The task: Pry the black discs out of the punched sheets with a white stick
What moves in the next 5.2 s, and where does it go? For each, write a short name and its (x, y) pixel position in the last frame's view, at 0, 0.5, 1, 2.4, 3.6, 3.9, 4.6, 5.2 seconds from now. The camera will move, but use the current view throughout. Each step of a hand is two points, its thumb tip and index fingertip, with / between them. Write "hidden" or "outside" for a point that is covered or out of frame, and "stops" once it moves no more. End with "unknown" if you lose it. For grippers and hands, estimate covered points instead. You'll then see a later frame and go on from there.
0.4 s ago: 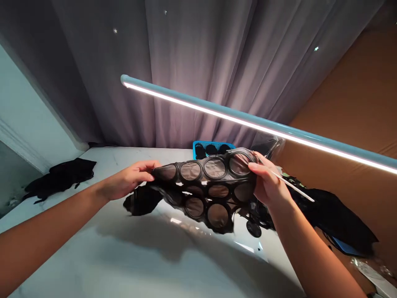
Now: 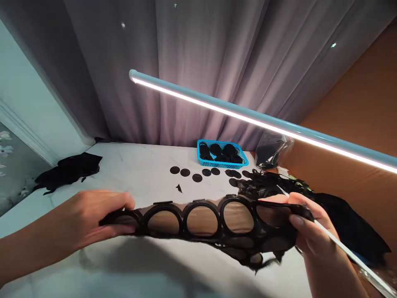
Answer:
white stick: (338, 243) (238, 202) (246, 185) (258, 178) (236, 222) (277, 192) (269, 220) (261, 213)
black punched sheet: (205, 223) (186, 211) (186, 202) stops
black mesh-covered ring disc: (247, 239) (238, 246) (238, 246) (238, 246) (238, 246) (238, 246) (239, 241) (234, 255)
left hand: (128, 224)/(122, 222) (170, 189)/(161, 187) (220, 215)/(223, 200) (220, 219)/(224, 201) (218, 230)/(228, 214) (220, 229)/(229, 215) (242, 252)/(236, 254) (234, 273)/(227, 271)
right hand: (285, 210)/(270, 206) (228, 191)/(237, 196) (229, 183)/(225, 188) (244, 176)/(247, 181) (230, 208)/(229, 212) (261, 188)/(262, 193) (249, 213)/(250, 221) (242, 208)/(243, 216)

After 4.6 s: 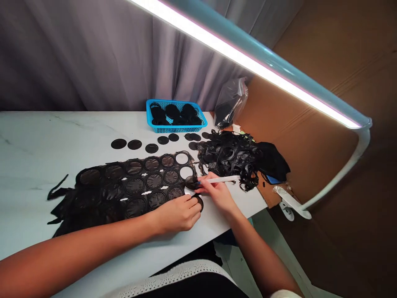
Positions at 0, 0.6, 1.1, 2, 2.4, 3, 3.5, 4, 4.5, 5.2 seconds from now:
white stick: (220, 180) (213, 176) (213, 175) (219, 194) (215, 197) (197, 215) (209, 196) (194, 205) (241, 182) (212, 195)
black mesh-covered ring disc: (197, 203) (193, 216) (189, 240) (186, 182) (185, 184) (179, 185) (178, 185) (179, 188) (172, 178) (180, 183)
left hand: (198, 214)/(194, 217) (192, 234)/(186, 234) (184, 246)/(183, 253) (185, 186)/(187, 178) (185, 190)/(182, 180) (180, 188)/(174, 177) (180, 187)/(171, 180) (178, 189)/(169, 180) (171, 182)/(166, 170) (174, 176)/(175, 185)
right hand: (203, 180)/(204, 185) (196, 176)/(199, 183) (196, 175)/(199, 182) (194, 190)/(194, 198) (190, 192)/(190, 199) (183, 193)/(181, 201) (186, 189)/(184, 196) (188, 185)/(184, 191) (227, 165)/(221, 162) (185, 179)/(182, 188)

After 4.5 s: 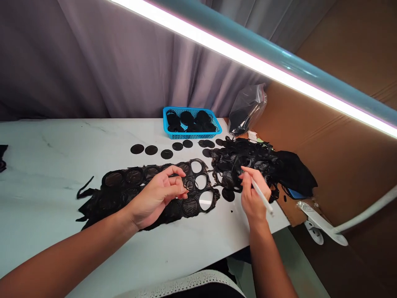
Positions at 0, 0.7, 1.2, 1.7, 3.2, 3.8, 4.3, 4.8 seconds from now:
white stick: (261, 194) (230, 207) (236, 203) (233, 204) (214, 160) (195, 163) (189, 182) (200, 180)
black mesh-covered ring disc: (188, 185) (196, 191) (194, 189) (196, 191) hidden hidden hidden hidden
left hand: (188, 190)/(182, 177) (191, 184)/(191, 193) (188, 180)/(197, 187) (189, 181)/(198, 187) (168, 204)/(170, 182) (181, 204)/(182, 182) (181, 205)/(182, 182) (181, 221)/(188, 198)
right hand: (244, 174)/(238, 171) (202, 188)/(198, 196) (209, 184)/(205, 194) (207, 187)/(208, 198) (198, 149)/(190, 155) (182, 173)/(184, 175) (183, 172)/(184, 176) (188, 185)/(193, 190)

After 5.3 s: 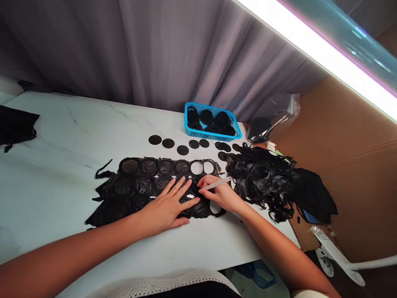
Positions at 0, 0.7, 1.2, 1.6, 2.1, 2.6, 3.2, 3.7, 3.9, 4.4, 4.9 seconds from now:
white stick: (215, 184) (216, 187) (217, 188) (217, 185) (219, 184) (223, 206) (218, 212) (234, 204) (279, 179) (255, 203) (225, 209)
right hand: (200, 190)/(208, 195) (200, 190)/(207, 195) (201, 191)/(208, 195) (201, 190)/(207, 195) (211, 178)/(208, 181) (206, 208)/(207, 214) (202, 213)/(207, 221) (226, 192)/(221, 191) (263, 175)/(261, 178) (230, 196)/(232, 202) (207, 212)/(211, 218)

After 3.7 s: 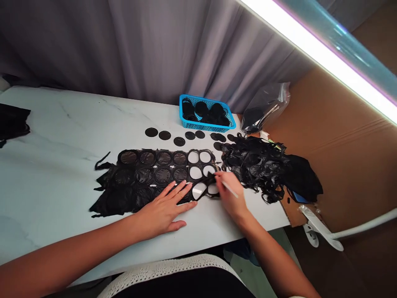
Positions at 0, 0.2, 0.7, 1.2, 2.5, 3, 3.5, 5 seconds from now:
white stick: (229, 188) (269, 163) (247, 184) (220, 192) (218, 204) (220, 201) (211, 194) (198, 197)
left hand: (184, 222)/(198, 204) (185, 222)/(197, 204) (190, 211)/(196, 196) (194, 196)/(192, 197) (194, 195)/(193, 197) (194, 195)/(193, 197) (170, 213)/(180, 201) (165, 219)/(179, 207)
right hand: (221, 177)/(217, 178) (255, 161)/(253, 164) (225, 180)/(226, 185) (204, 196)/(208, 201) (204, 195)/(201, 198) (202, 198)/(203, 204) (194, 195)/(197, 201) (182, 201)/(187, 206)

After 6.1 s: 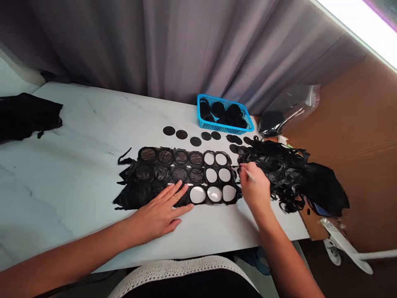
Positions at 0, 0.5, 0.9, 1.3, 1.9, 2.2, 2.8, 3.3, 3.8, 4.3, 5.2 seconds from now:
white stick: (249, 175) (214, 172) (214, 173) (203, 199) (209, 156) (209, 154) (228, 139) (193, 155) (187, 173) (182, 153) (173, 161)
left hand: (179, 218)/(194, 208) (187, 204)/(194, 186) (186, 205)/(195, 187) (185, 205)/(195, 187) (191, 186)/(193, 167) (188, 187)/(193, 168) (185, 187)/(188, 166) (176, 188)/(179, 168) (175, 188)/(179, 168) (160, 188)/(160, 167) (160, 190)/(160, 170)
right hand: (239, 171)/(235, 172) (198, 177)/(203, 183) (198, 177)/(204, 183) (200, 180)/(198, 184) (197, 159)/(200, 164) (197, 160)/(202, 164) (215, 140)/(214, 143) (180, 161)/(186, 165) (185, 159)/(183, 162) (170, 154)/(169, 157) (160, 166)/(159, 170)

